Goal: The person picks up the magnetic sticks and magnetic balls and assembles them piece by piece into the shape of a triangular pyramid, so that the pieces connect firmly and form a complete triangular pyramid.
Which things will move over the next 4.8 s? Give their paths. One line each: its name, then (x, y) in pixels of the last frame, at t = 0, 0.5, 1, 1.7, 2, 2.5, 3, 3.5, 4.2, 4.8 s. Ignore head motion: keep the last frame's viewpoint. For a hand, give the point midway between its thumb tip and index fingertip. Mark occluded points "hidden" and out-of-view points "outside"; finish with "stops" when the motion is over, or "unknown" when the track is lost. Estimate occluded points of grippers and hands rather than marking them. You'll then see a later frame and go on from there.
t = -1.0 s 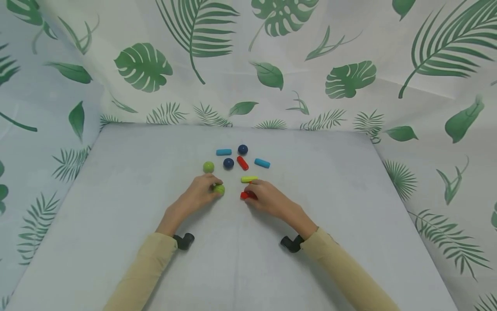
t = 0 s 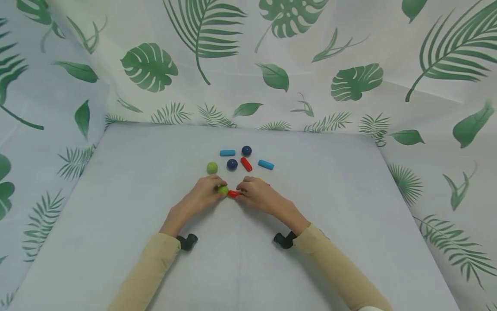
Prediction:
dark blue magnetic ball: (232, 164) (232, 164) (232, 164) (232, 164) (232, 164) (232, 164) (231, 165) (237, 168) (243, 180) (241, 184)
left hand: (234, 190) (234, 191) (234, 192) (234, 191) (234, 191) (233, 189) (233, 189) (233, 190) (226, 191) (224, 192)
right hand: (245, 194) (256, 191) (263, 187) (268, 179) (264, 173) (248, 162) (237, 165) (242, 170) (249, 182) (248, 185)

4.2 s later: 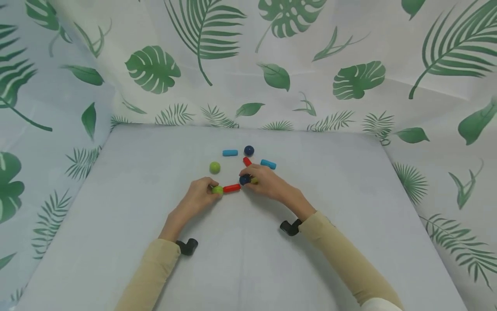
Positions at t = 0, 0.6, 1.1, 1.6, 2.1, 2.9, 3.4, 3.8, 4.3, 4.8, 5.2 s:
green magnetic ball: (217, 191) (216, 192) (217, 195) (225, 203) (234, 206) (236, 206) stops
dark blue magnetic ball: (245, 180) (243, 184) (243, 184) (238, 179) (230, 179) (233, 179) (227, 182) stops
yellow-green magnetic stick: (254, 181) hidden hidden hidden hidden (253, 177) (252, 178) (242, 178) stops
left hand: (228, 190) (226, 191) (228, 196) (234, 203) (239, 201) (242, 177) (237, 181) stops
right hand: (251, 181) (250, 184) (249, 185) (246, 180) (240, 180) (256, 177) (258, 180) (247, 179) (246, 177) (255, 158) (255, 151)

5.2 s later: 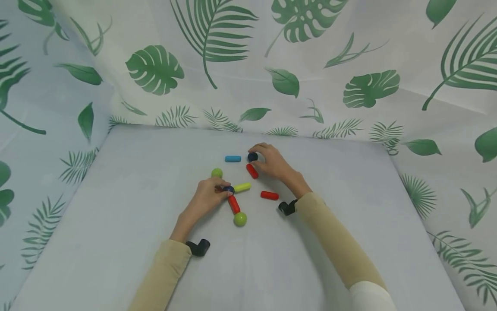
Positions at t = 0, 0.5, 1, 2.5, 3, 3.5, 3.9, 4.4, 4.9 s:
green magnetic ball: (240, 219) (240, 219) (240, 219) (240, 219) (240, 219) (247, 223) (250, 222) (256, 214) (258, 206)
red magnetic stick: (234, 205) (234, 205) (234, 205) (234, 205) (234, 205) (237, 211) (239, 211) (242, 208) (244, 205)
dark blue magnetic ball: (229, 190) (229, 191) (229, 190) (228, 191) (227, 192) (227, 199) stops
dark blue magnetic ball: (252, 156) (254, 157) (258, 163) (254, 182) (254, 182) (251, 184) (247, 181) (245, 180) (243, 180)
red magnetic stick: (269, 195) (269, 195) (269, 195) (267, 195) (267, 192) (265, 189) (259, 188) (255, 188) (251, 190)
left hand: (239, 190) (239, 190) (239, 190) (241, 191) (240, 193) (238, 199) (239, 201) stops
right hand: (259, 158) (260, 158) (265, 164) (272, 192) (273, 193) (269, 191) (264, 189) (261, 189) (258, 188)

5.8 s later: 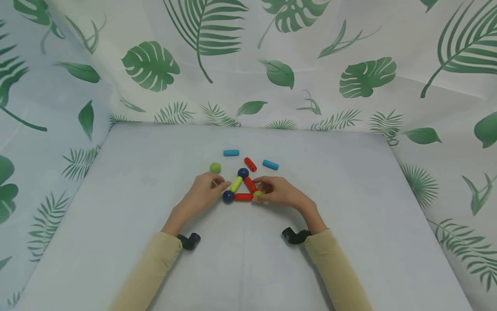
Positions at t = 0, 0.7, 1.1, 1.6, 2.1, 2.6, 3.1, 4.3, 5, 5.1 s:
green magnetic ball: (215, 168) (215, 168) (215, 167) (220, 170) (230, 173) (224, 175) stops
light blue magnetic stick: (231, 153) (231, 153) (231, 153) (231, 153) (231, 153) (231, 153) (231, 152) (236, 158) (253, 183) (253, 185)
left hand: (236, 184) (227, 164) (227, 166) (232, 169) (240, 173) (236, 172) (240, 152) (248, 162) (263, 183) (263, 185)

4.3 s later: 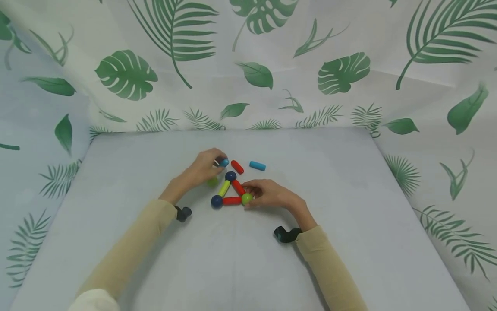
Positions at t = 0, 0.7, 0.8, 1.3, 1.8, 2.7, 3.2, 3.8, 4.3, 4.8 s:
light blue magnetic stick: (222, 162) (240, 186) (240, 187) stops
light blue magnetic stick: (258, 166) (258, 166) (258, 166) (258, 166) (258, 166) (258, 166) (258, 165) (257, 165) (242, 157) (223, 170)
left hand: (234, 164) (250, 185) (251, 186) (250, 188) (249, 183) (255, 161) (263, 163) (263, 165) (247, 159) (230, 169)

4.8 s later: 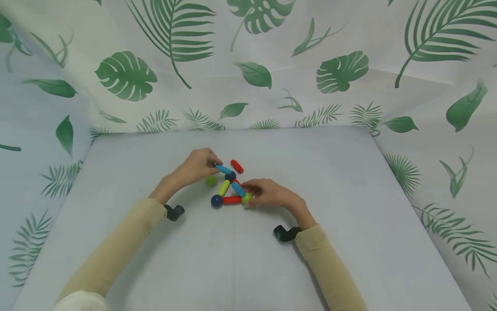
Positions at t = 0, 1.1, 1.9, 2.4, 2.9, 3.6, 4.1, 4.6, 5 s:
red magnetic stick: (237, 166) (237, 166) (237, 166) (236, 166) (235, 163) (220, 163) (215, 178) (215, 185) (219, 190)
left hand: (229, 169) (241, 176) (241, 160) (243, 166) (244, 164) (229, 164) (226, 179) (227, 185) (230, 189)

